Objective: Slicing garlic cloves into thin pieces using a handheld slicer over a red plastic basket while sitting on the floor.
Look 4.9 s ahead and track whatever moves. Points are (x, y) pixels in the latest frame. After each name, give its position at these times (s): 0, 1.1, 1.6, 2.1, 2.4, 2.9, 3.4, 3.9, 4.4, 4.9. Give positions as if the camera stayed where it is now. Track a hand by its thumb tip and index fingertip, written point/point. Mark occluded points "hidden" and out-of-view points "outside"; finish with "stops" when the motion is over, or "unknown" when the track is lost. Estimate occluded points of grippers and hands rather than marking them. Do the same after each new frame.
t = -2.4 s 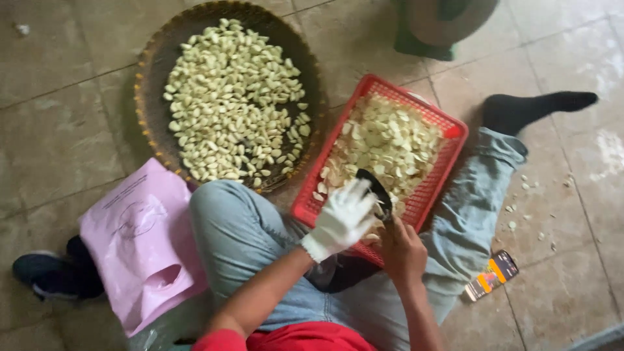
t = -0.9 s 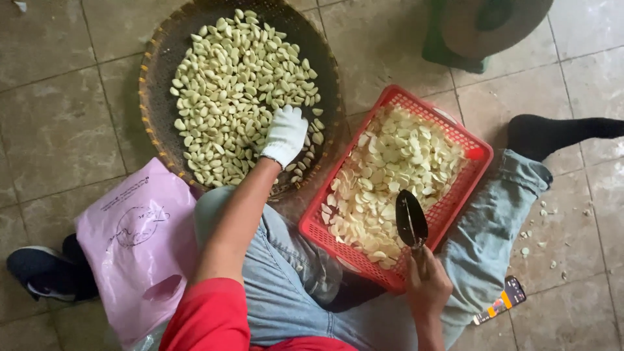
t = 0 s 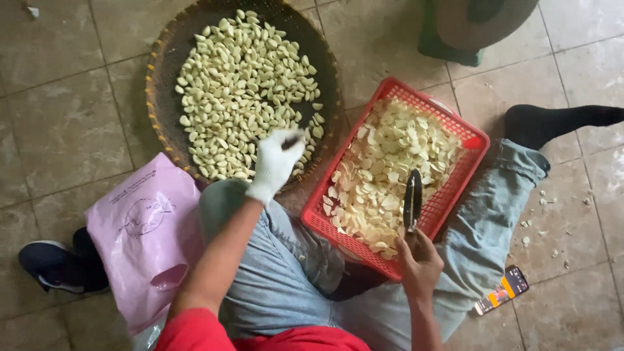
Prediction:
black handheld slicer: (412, 206) (364, 212) (342, 234) (345, 218) (351, 208) (361, 209) (355, 220) (357, 215) (360, 213) (364, 208)
handful of peeled garlic cloves: (293, 142) (328, 250) (326, 232) (337, 223) (347, 218) (359, 218) (355, 228) (357, 225) (356, 222) (358, 219)
left hand: (303, 143)/(304, 134) (322, 248)/(330, 231) (305, 220)/(326, 216) (313, 216)/(332, 210) (321, 204)/(343, 202) (331, 194)/(349, 200) (335, 190)/(355, 194) (339, 191)/(355, 193) (349, 200)/(347, 203) (356, 198)/(353, 207)
right hand: (399, 241)/(411, 227) (338, 253)/(349, 240) (348, 267)/(357, 256) (348, 250)/(358, 235) (354, 240)/(363, 226) (360, 239)/(371, 225) (358, 248)/(370, 233) (359, 245)/(371, 233) (362, 241)/(374, 228) (367, 239)/(380, 226)

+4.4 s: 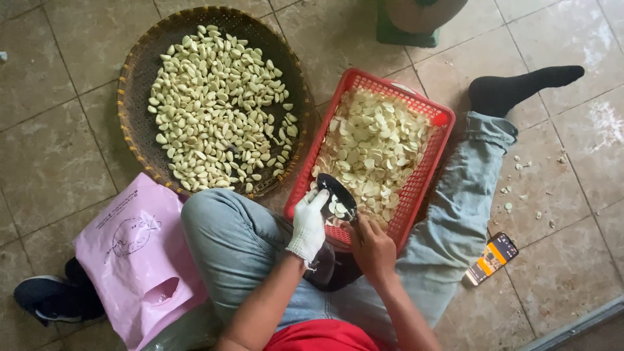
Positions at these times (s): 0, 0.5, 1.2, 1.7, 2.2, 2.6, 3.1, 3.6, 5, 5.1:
black handheld slicer: (340, 199) (344, 194) (358, 192) (375, 189) (374, 190) (378, 192) (375, 194) (366, 180) (326, 221) (324, 226)
left hand: (328, 187)/(327, 191) (335, 185)/(335, 195) (342, 215)/(341, 208) (290, 133)/(283, 133) (280, 131)/(279, 131) (283, 132)/(280, 130) (284, 130)/(283, 129) (326, 212)/(327, 191) (293, 206)/(312, 201) (293, 203)/(312, 199)
right hand: (345, 225)/(355, 211) (351, 223)/(360, 208) (369, 221)/(374, 207) (378, 218)/(388, 204) (376, 220)/(387, 206) (376, 225)/(384, 212) (373, 226)/(381, 214) (355, 219)/(353, 212) (337, 247)/(347, 236) (337, 250)/(343, 237)

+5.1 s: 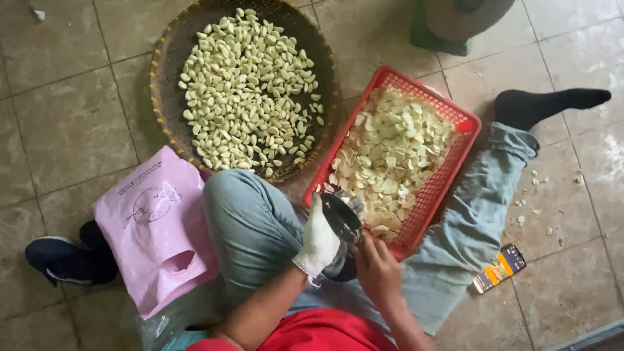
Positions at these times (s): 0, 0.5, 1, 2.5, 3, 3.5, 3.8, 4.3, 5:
black handheld slicer: (343, 220) (349, 206) (358, 189) (362, 190) (367, 184) (375, 184) (379, 182) (383, 186) (391, 189)
handful of peeled garlic cloves: hidden (343, 208) (356, 198) (356, 199) (362, 195) (366, 192) hidden hidden hidden
left hand: (315, 195)/(333, 193) (323, 186)/(342, 188) (329, 179)/(345, 190) (339, 174)/(348, 181) (357, 172)/(361, 187) (373, 199)/(362, 209) (370, 191)/(369, 192) (373, 208)/(365, 201) (358, 194)/(356, 184)
right hand: (355, 245)/(362, 233) (358, 232)/(367, 218) (364, 216)/(374, 206) (369, 218)/(379, 206) (371, 213)/(383, 202) (382, 209)/(394, 200) (387, 208)/(399, 201) (389, 214)/(400, 204) (395, 220)/(407, 208)

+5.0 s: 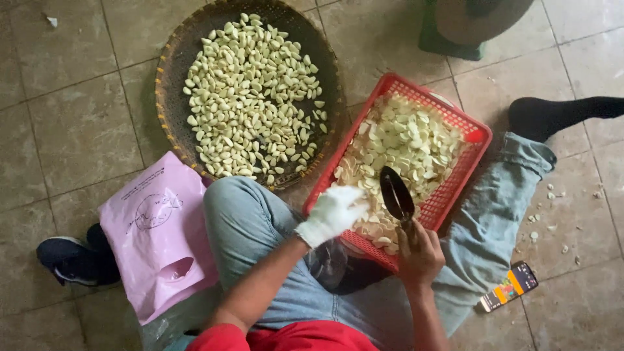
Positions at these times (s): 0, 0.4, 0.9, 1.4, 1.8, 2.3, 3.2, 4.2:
black handheld slicer: (398, 198) (410, 202) (412, 202) (399, 205) (376, 216) (373, 209) (333, 221) (349, 198)
handful of peeled garlic cloves: hidden hidden hidden hidden hidden (357, 235) (337, 207) (342, 215)
left hand: (363, 204)/(361, 193) (313, 144)/(308, 143) (309, 137)/(306, 139) (340, 212)/(346, 204) (349, 256)/(354, 245) (347, 241)/(356, 227) (313, 198)/(334, 197) (343, 217)/(346, 208)
right hand: (401, 231)/(414, 219) (408, 233)/(420, 222) (408, 230)/(419, 221) (377, 240)/(381, 227) (358, 256)/(365, 239) (363, 246)/(367, 238) (349, 254)/(351, 240) (358, 229)/(367, 216)

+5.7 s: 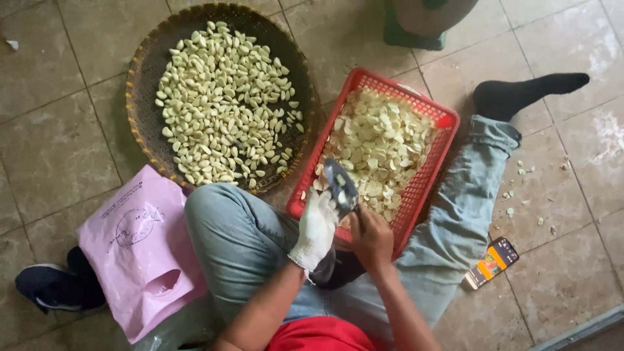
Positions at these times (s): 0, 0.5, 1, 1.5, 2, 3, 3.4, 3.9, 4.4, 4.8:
black handheld slicer: (343, 189) (343, 190) (348, 185) (351, 185) (356, 188) (362, 184) (371, 188) (374, 183) (370, 186) (356, 216)
left hand: (310, 181)/(332, 181) (307, 179)/(330, 188) (312, 188)/(337, 188) (323, 190)/(340, 194) (336, 185)/(345, 188) (360, 213)/(363, 194) (311, 175)/(310, 177) (270, 113)/(262, 120) (274, 118)/(275, 112) (337, 231)/(340, 225)
right hand: (348, 216)/(355, 205) (349, 216)/(357, 204) (353, 213)/(361, 201) (356, 212)/(365, 201) (363, 217)/(362, 210) (364, 217)/(376, 204) (375, 218)/(387, 205) (376, 212)/(388, 201) (370, 217)/(379, 206) (348, 229)/(354, 213)

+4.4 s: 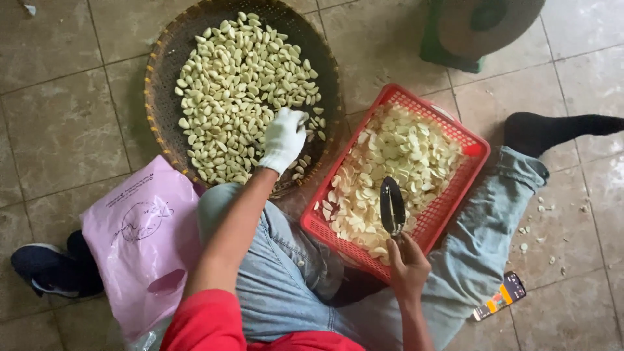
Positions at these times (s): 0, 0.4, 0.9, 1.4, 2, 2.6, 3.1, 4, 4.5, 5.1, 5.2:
black handheld slicer: (393, 211) (376, 243) (368, 223) (377, 226) (360, 245) (380, 218) (375, 222) (366, 225) (368, 224) (370, 218) (371, 218)
handful of peeled garlic cloves: hidden hidden hidden hidden (361, 245) (367, 225) (379, 233) (370, 237) (360, 233) (363, 231) (365, 231)
left hand: (299, 127)/(301, 122) (357, 258)/(361, 252) (357, 268)/(357, 256) (354, 259)/(358, 246) (354, 215)/(362, 237) (341, 215)/(360, 215) (352, 207)/(375, 212) (355, 199)/(363, 204) (354, 208)/(356, 208) (360, 207)/(358, 209) (362, 205)/(357, 208)
right hand: (390, 244)/(400, 233) (368, 256)/(375, 239) (361, 265)/(367, 247) (373, 262)/(380, 248) (372, 270)/(380, 257) (382, 249)/(390, 237) (380, 253)/(389, 241) (374, 255)/(382, 241) (374, 255)/(383, 242) (375, 250)/(385, 235) (375, 248)/(387, 234)

